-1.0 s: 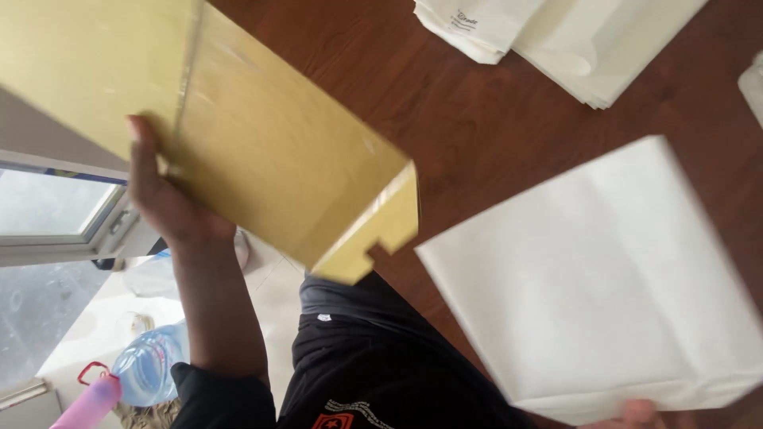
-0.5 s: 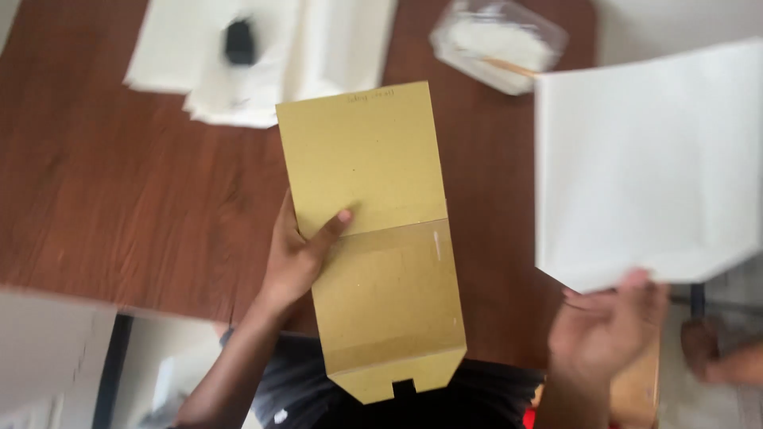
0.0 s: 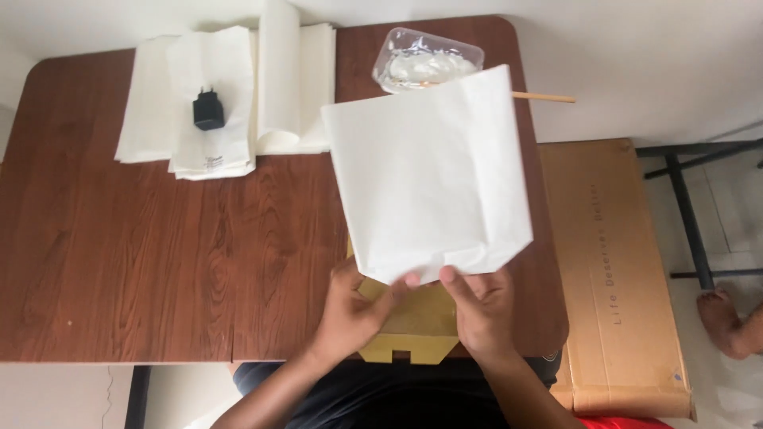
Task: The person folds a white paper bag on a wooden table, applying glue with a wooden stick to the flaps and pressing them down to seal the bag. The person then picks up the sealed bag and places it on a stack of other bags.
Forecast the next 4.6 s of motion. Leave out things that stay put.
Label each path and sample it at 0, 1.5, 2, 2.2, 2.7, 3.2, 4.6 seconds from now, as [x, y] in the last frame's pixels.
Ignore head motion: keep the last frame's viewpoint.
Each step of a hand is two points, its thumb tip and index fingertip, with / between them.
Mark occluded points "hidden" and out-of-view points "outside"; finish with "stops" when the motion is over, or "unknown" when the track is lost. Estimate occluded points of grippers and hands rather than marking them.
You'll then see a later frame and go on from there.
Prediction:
folded white paper bag: [429, 179] [70, 213] stops
stack of printed white paper bags: [212, 105] [212, 105] [212, 105] [212, 105] [215, 99] [214, 100] [58, 219]
black plug charger: [207, 111] [207, 111] [207, 111] [207, 111] [202, 97] [202, 97] [58, 230]
left hand: [415, 279]/[398, 284] [99, 267]/[53, 269] [167, 139]/[146, 135] [213, 100]/[181, 116] [233, 120]/[188, 113] [230, 115]/[172, 106] [69, 212]/[6, 235]
right hand: [450, 271]/[450, 252] [491, 260]/[489, 231] [418, 272]/[416, 244] [365, 251]/[358, 237] [347, 213]/[344, 215] [351, 213]/[349, 217] [355, 217]/[352, 215]

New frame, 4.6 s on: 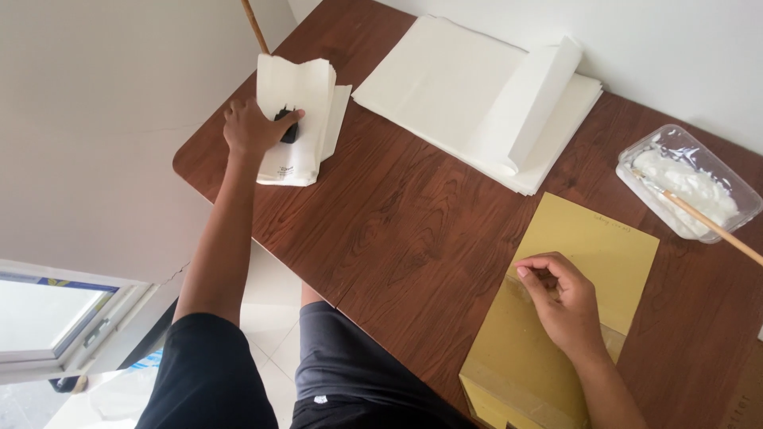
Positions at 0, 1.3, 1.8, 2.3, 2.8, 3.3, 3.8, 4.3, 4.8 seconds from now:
folded white paper bag: [337, 113] [337, 113] [337, 113] [337, 113] [337, 113] [302, 138] [293, 103] [344, 64] [338, 65]
stack of printed white paper bags: [294, 119] [291, 126] [296, 132] [291, 154] [332, 144] [446, 88] [515, 124] [507, 221] [448, 247]
black plug charger: [287, 125] [280, 125] [289, 134] [287, 156] [327, 145] [432, 90] [500, 132] [505, 242] [451, 255]
left hand: [305, 119]/[258, 109] [297, 167]/[263, 168] [307, 179]/[280, 179] [288, 195]/[288, 217] [280, 190]/[269, 175] [268, 158]/[259, 139] [280, 128]/[273, 102] [338, 73]/[329, 53] [403, 102]/[373, 97]
right hand: [519, 273]/[516, 269] [465, 284]/[460, 269] [307, 155]/[324, 162] [309, 173]/[337, 171] [357, 177]/[361, 173] [454, 140]/[451, 134] [513, 194]/[507, 192] [518, 284]/[519, 259] [474, 291]/[471, 276]

